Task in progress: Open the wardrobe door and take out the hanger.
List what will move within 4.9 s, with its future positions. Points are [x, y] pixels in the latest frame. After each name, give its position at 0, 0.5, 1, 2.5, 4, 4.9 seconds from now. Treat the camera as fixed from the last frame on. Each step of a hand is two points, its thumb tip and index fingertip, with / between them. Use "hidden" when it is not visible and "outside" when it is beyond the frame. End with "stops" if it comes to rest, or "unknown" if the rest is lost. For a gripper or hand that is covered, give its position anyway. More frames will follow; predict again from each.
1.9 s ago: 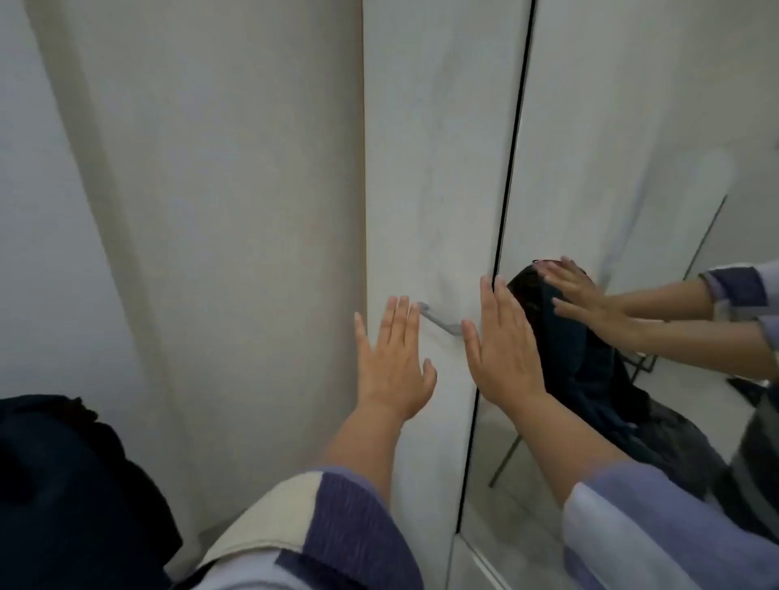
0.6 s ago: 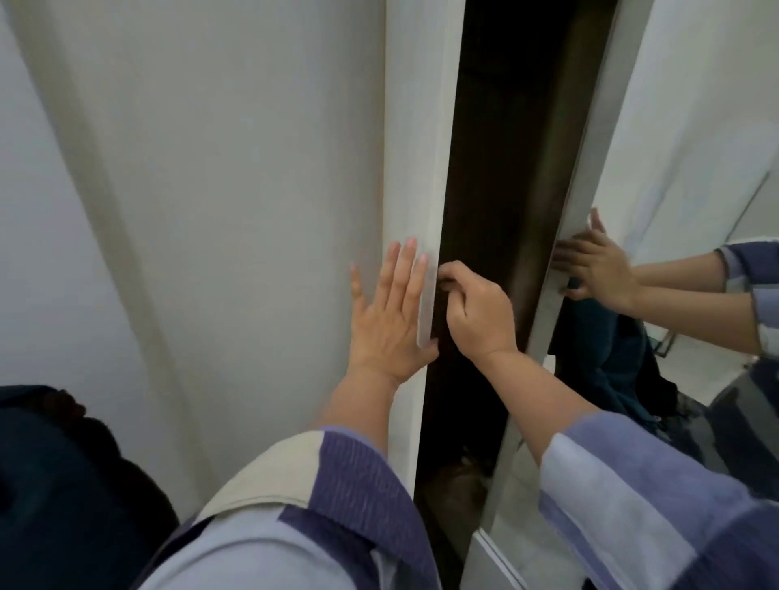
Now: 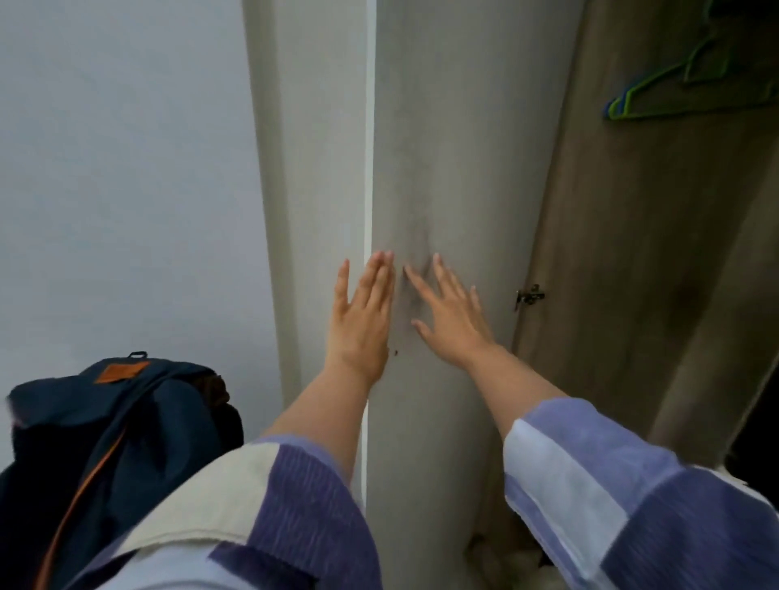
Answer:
white wardrobe door: [450, 243] [419, 203] [423, 199] [432, 238] stops
blue plastic hanger: [682, 80] [682, 80] [682, 80] [708, 63] [750, 49] [586, 254]
green plastic hanger: [704, 83] [704, 83] [704, 83] [714, 70] outside outside
left hand: [386, 327]/[389, 259] [369, 288]/[353, 230] [378, 280]/[368, 231] [622, 79]/[624, 68] [664, 52]/[668, 80] [567, 278]/[561, 299]
right hand: [415, 319]/[411, 262] [396, 272]/[397, 227] [422, 267]/[403, 223] [669, 117]/[658, 100] outside [578, 237]/[591, 252]

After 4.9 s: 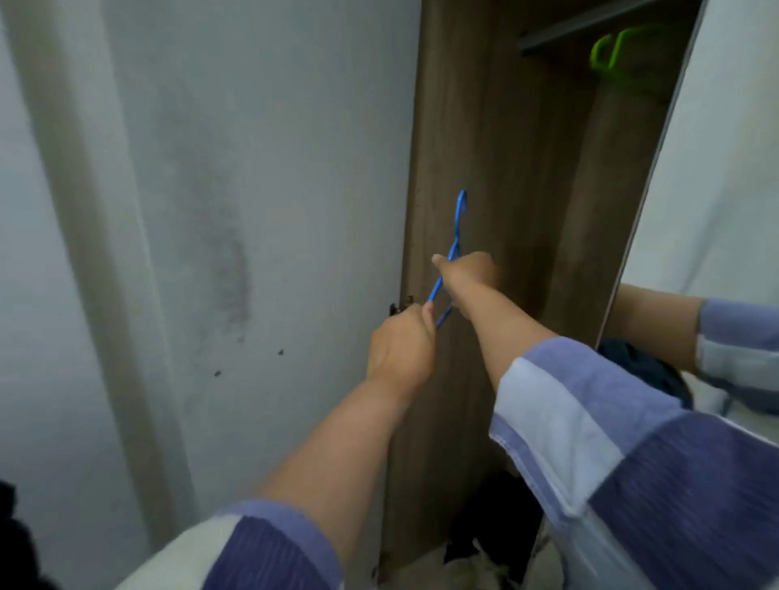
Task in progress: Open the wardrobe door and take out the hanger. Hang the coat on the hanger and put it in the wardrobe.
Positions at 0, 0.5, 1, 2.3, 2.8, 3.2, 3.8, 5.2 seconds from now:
blue plastic hanger: [448, 268] [286, 546] hidden outside outside outside hidden hidden
left hand: [424, 300]/[423, 320] [196, 529]/[221, 504] unknown
right hand: [433, 255]/[448, 269] [331, 468]/[328, 475] outside outside outside outside outside outside

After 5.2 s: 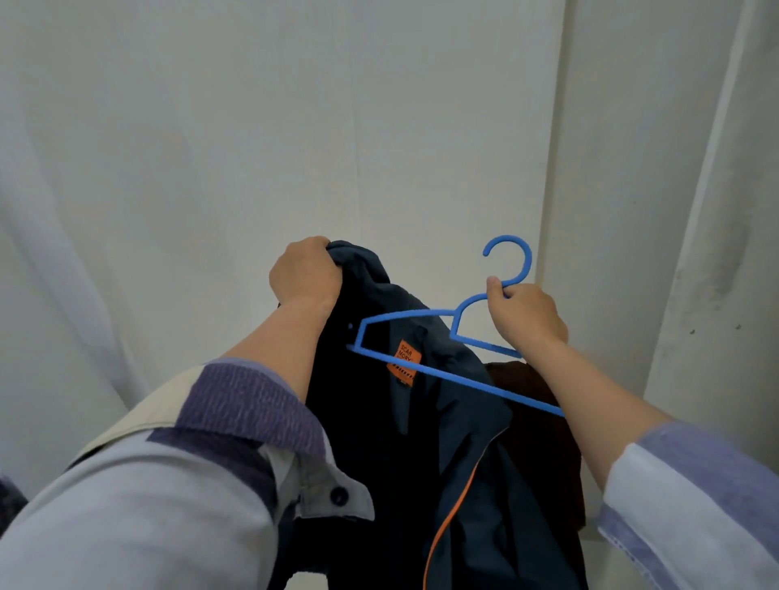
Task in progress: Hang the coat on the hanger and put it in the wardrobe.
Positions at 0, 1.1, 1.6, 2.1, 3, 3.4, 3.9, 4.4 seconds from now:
blue plastic hanger: [484, 348] [463, 303] [440, 248] [465, 237] outside outside outside outside
dark teal jacket with orange trim: [420, 450] [433, 434] [414, 413] [475, 413] outside outside outside outside
left hand: [316, 259]/[328, 264] [427, 281]/[395, 269] [407, 239]/[370, 231] [442, 243]/[408, 239] outside outside outside outside
right hand: [498, 276]/[504, 318] [466, 232]/[459, 260] [471, 371]/[482, 356] [626, 274]/[624, 280] outside unknown

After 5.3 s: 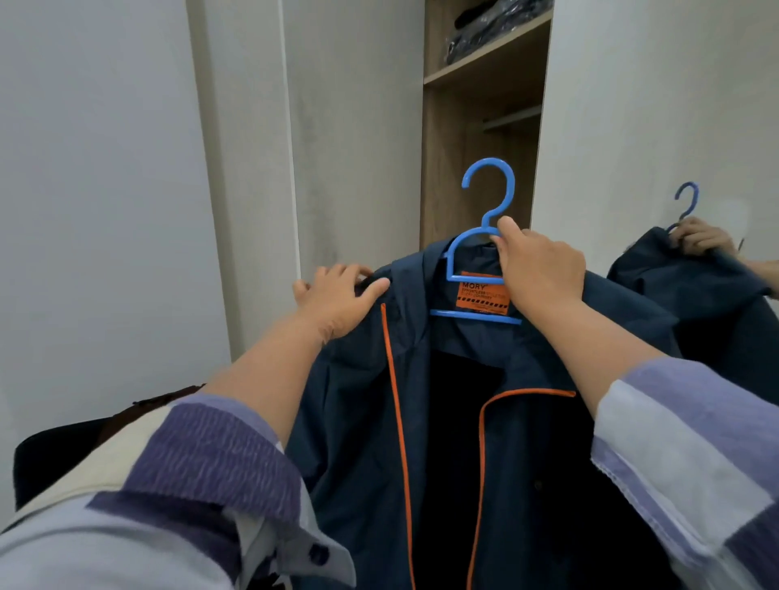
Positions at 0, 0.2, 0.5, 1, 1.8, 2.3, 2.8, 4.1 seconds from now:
blue plastic hanger: [480, 277] [476, 269] [520, 272] [523, 272] [449, 224] [433, 203] [420, 189] [490, 143]
dark teal jacket with orange trim: [463, 432] [464, 423] [498, 418] [512, 411] [464, 308] [451, 286] [440, 266] [501, 220]
left hand: [384, 276]/[371, 274] [391, 273]/[383, 263] [416, 251]/[420, 276] [460, 249]/[444, 264] [446, 219]/[441, 228] [460, 206]/[465, 219] [456, 213]/[457, 212] [500, 161]/[502, 161]
right hand: [500, 232]/[513, 233] [493, 221]/[507, 225] [528, 227]/[541, 230] [525, 232]/[536, 241] [494, 217]/[512, 230] [483, 201]/[471, 212] [479, 180]/[482, 183] [533, 156]/[544, 151]

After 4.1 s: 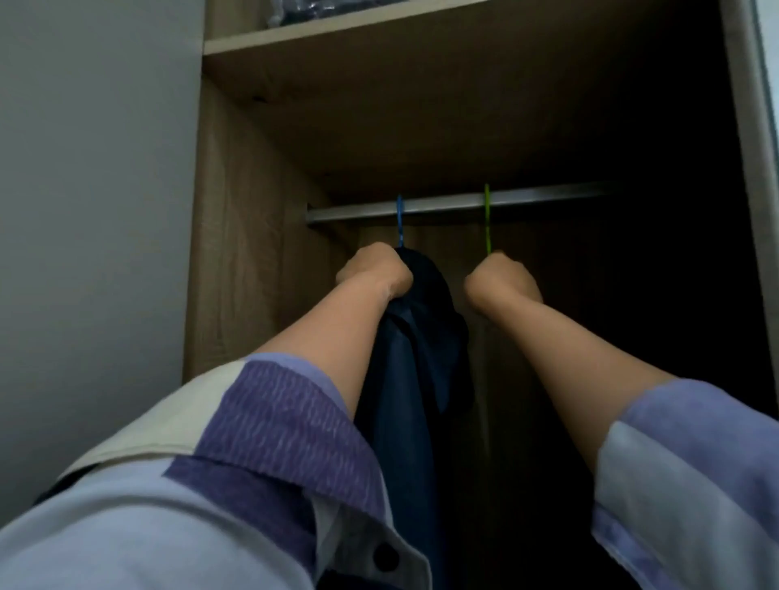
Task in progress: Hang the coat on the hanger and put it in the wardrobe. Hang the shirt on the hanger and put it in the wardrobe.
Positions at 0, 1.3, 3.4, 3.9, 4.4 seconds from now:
blue plastic hanger: [400, 237] outside hidden hidden hidden
left hand: [397, 280]/[391, 280] outside unknown

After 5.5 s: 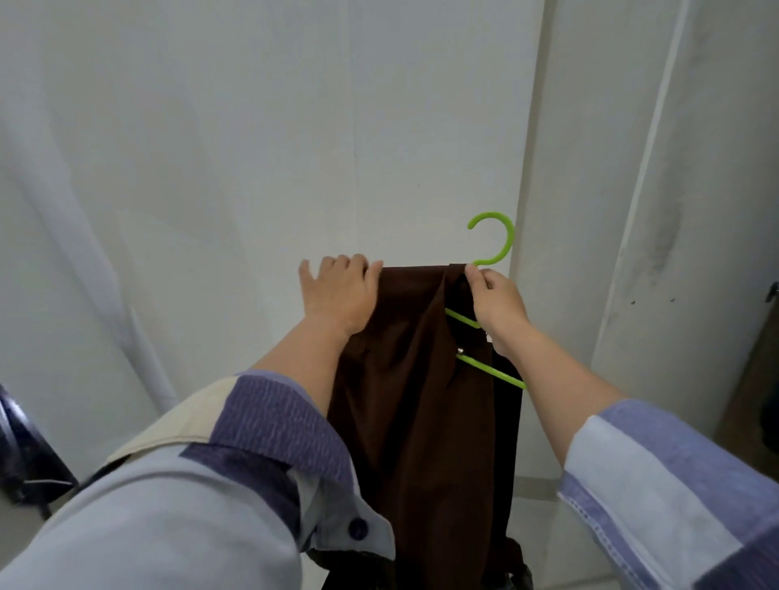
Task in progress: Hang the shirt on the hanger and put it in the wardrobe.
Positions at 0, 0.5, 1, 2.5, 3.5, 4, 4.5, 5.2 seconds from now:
green plastic hanger: [470, 324] [482, 305] [482, 309] [411, 259] [412, 252] [494, 231] [746, 264] outside
dark brown shirt: [420, 426] [431, 419] [438, 422] [431, 399] [426, 381] [479, 378] [695, 421] outside
left hand: [372, 261]/[363, 263] [464, 254]/[423, 270] [461, 250]/[425, 264] [366, 229]/[351, 252] [370, 220]/[355, 221] [456, 199]/[437, 204] [717, 210]/[667, 222] outside
right hand: [471, 261]/[459, 281] [488, 253]/[479, 277] [492, 351]/[480, 348] [558, 257]/[524, 265] [522, 302]/[524, 280] [553, 247]/[565, 214] [767, 218]/[760, 209] outside

